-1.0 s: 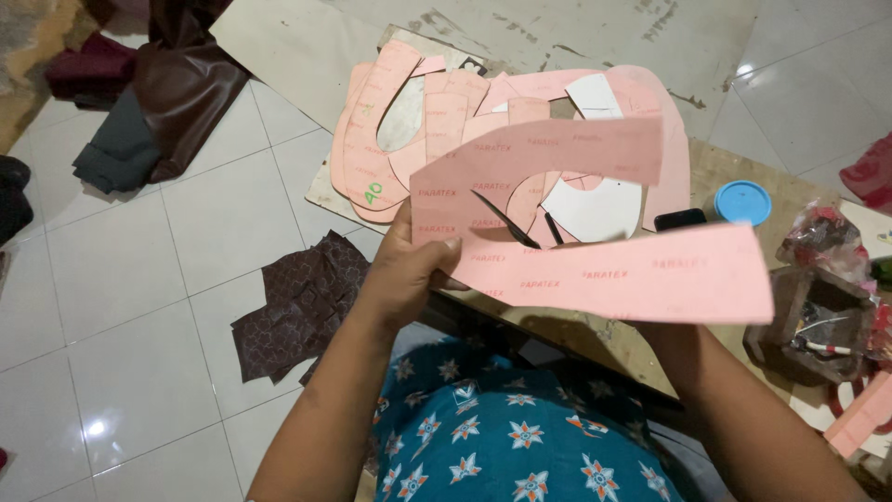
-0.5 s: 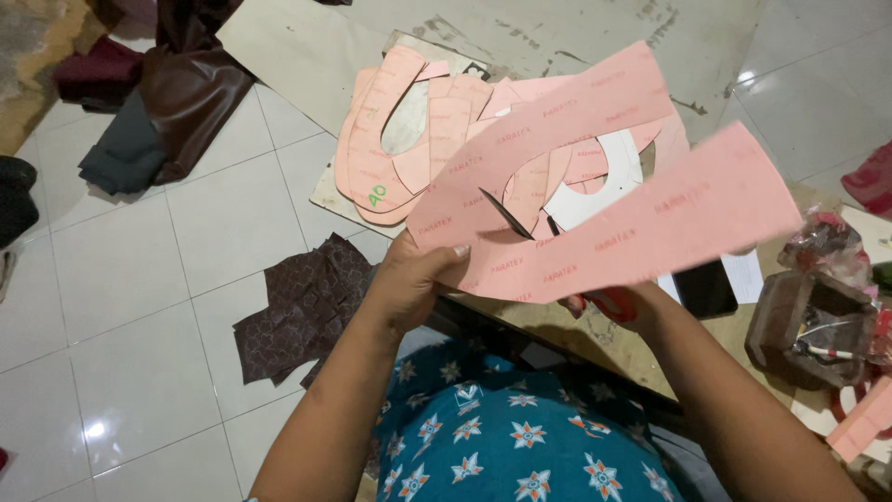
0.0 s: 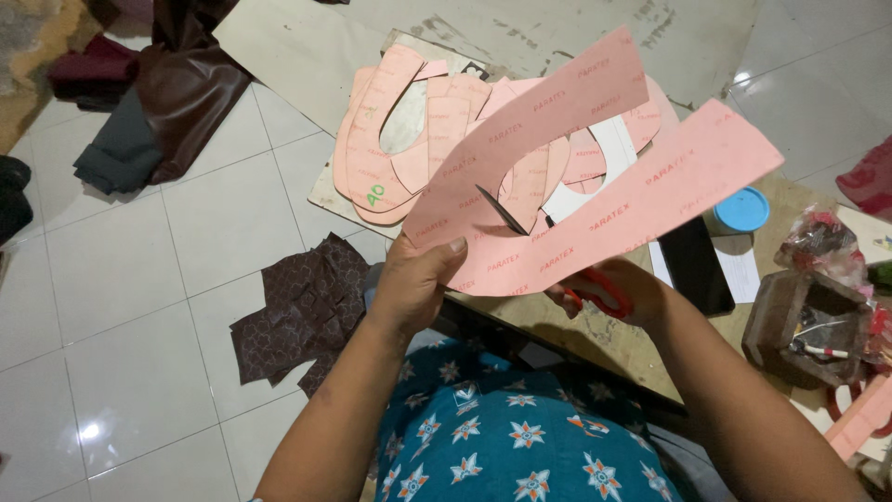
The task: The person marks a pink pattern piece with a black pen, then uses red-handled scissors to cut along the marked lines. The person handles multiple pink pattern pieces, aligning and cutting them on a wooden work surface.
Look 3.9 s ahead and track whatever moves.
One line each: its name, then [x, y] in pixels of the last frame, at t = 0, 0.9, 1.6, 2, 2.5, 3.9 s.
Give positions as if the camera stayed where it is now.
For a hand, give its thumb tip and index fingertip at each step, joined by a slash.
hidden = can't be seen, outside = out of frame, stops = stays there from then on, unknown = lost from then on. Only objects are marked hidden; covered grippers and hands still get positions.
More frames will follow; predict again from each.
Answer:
pink U-shaped pattern piece: [505, 257] [499, 222] [538, 244] [532, 245] stops
red-handled scissors: [546, 248] [586, 248] [592, 250] [604, 272] stops
left hand: [459, 245]/[457, 210] [474, 254]/[465, 229] [518, 254]/[506, 247] [512, 211]/[500, 173] [519, 205]/[507, 161] [523, 201]/[509, 161]
right hand: [559, 272]/[557, 283] [576, 271]/[614, 264] [586, 272]/[620, 258] [558, 217]/[575, 182] [535, 205]/[570, 155] [537, 200]/[571, 157]

